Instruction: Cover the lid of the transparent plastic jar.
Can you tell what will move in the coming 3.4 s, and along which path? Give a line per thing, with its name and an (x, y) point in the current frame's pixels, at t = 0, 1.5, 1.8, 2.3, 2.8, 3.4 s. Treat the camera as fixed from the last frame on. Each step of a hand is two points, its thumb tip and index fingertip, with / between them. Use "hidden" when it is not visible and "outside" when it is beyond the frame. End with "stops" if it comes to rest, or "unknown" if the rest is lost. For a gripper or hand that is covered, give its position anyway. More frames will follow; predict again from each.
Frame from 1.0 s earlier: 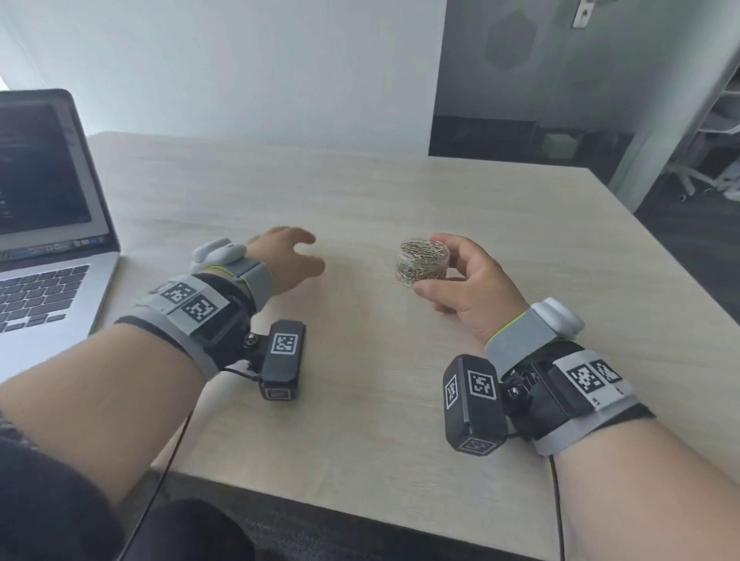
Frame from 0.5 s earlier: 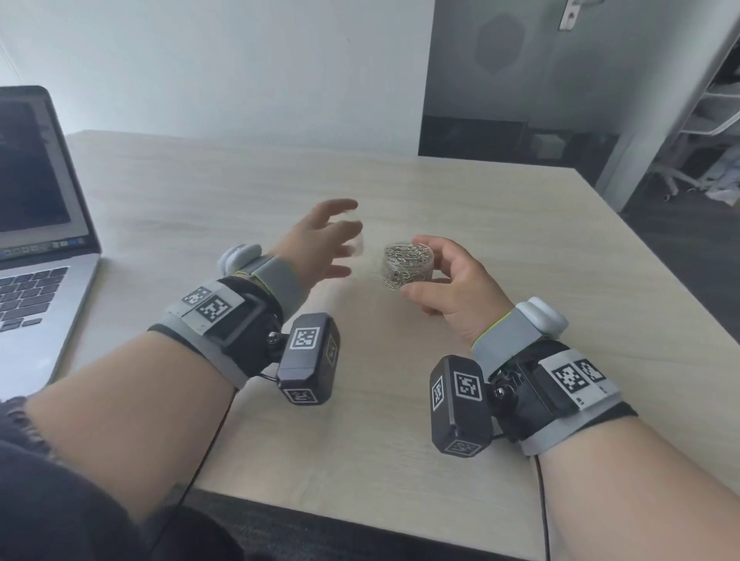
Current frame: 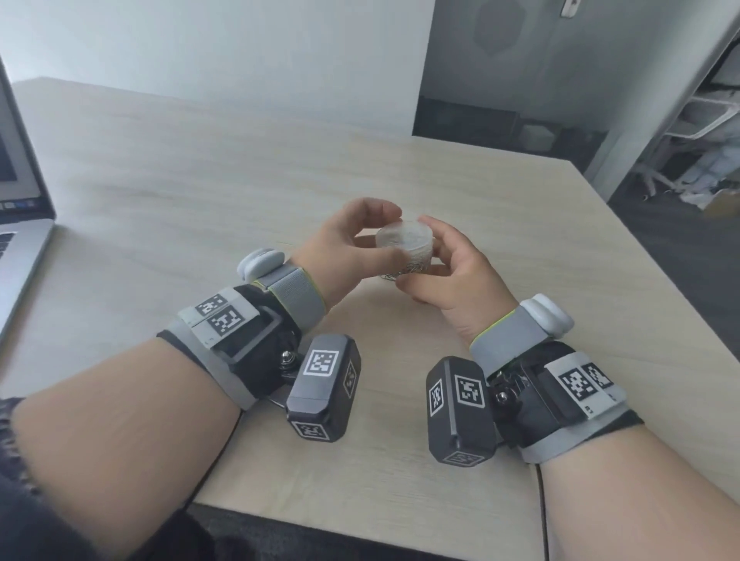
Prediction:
transparent plastic jar of paper clips: (405, 257) (398, 260) (392, 264) (396, 264) (395, 277) (399, 268)
round clear plastic lid: (405, 236) (401, 241) (391, 240) (394, 245) (393, 267) (397, 258)
left hand: (403, 261)/(396, 221) (401, 240)/(406, 228) (416, 254)/(408, 224) (413, 262)/(401, 231) (406, 287)/(406, 253) (414, 283)/(406, 240)
right hand: (395, 278)/(416, 218) (395, 277)/(410, 221) (392, 283)/(411, 217) (391, 282)/(411, 226) (373, 301)/(383, 244) (379, 292)/(395, 235)

